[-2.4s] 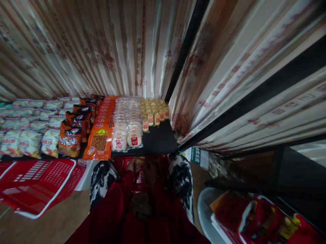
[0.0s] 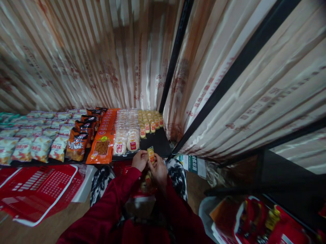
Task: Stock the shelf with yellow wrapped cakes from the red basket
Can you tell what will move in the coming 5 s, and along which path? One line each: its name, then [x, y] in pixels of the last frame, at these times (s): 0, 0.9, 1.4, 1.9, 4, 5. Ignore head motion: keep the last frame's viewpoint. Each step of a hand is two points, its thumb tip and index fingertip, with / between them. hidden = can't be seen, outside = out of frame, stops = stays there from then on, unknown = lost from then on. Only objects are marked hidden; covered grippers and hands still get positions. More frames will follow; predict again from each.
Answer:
yellow wrapped cake: [151, 155] [151, 140] [151, 134] [150, 130] [148, 131] [148, 132]
left hand: [146, 158]/[148, 154] [150, 150]/[152, 146] [151, 142]/[153, 140] [155, 139]/[155, 134] [149, 140]/[151, 138] unknown
right hand: [150, 161]/[153, 154] [154, 149]/[153, 141] [151, 140]/[152, 137] [149, 136]/[151, 133] [151, 138]/[150, 133] [150, 135]/[150, 133]

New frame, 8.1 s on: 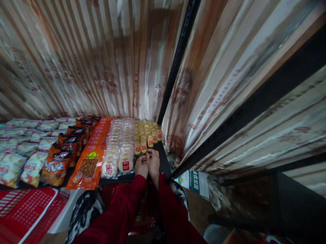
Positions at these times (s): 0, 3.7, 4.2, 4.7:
yellow wrapped cake: hidden [142, 194] [145, 178] [152, 168]
left hand: [145, 163]/[147, 157] [141, 210]/[140, 199] [146, 189]/[145, 182] [146, 180]/[149, 170]
right hand: [149, 154]/[148, 151] [138, 200]/[139, 190] [149, 186]/[149, 178] [150, 175]/[153, 165]

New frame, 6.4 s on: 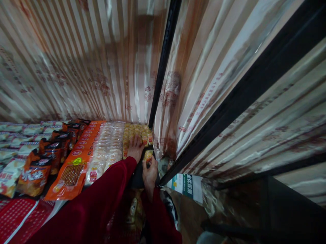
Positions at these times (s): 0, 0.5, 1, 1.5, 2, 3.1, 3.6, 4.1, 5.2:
yellow wrapped cake: [148, 156] [148, 149] [147, 147] [145, 146] stops
right hand: [146, 161]/[151, 155] [147, 155]/[152, 149] [146, 151]/[149, 145] [144, 150]/[146, 144] [145, 149]/[146, 144] [143, 149]/[146, 144] [143, 149]/[145, 143] [143, 148]/[144, 145] [143, 146]/[145, 145]

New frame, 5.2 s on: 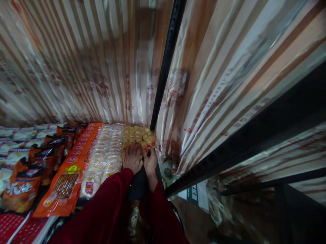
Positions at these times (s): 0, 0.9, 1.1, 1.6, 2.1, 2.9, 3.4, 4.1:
left hand: [141, 159]/[140, 150] [140, 160]/[139, 150] [140, 159]/[139, 149] [141, 157]/[140, 146] [140, 157]/[143, 147] [139, 167]/[137, 155] [139, 167]/[138, 155] [142, 169]/[141, 157]

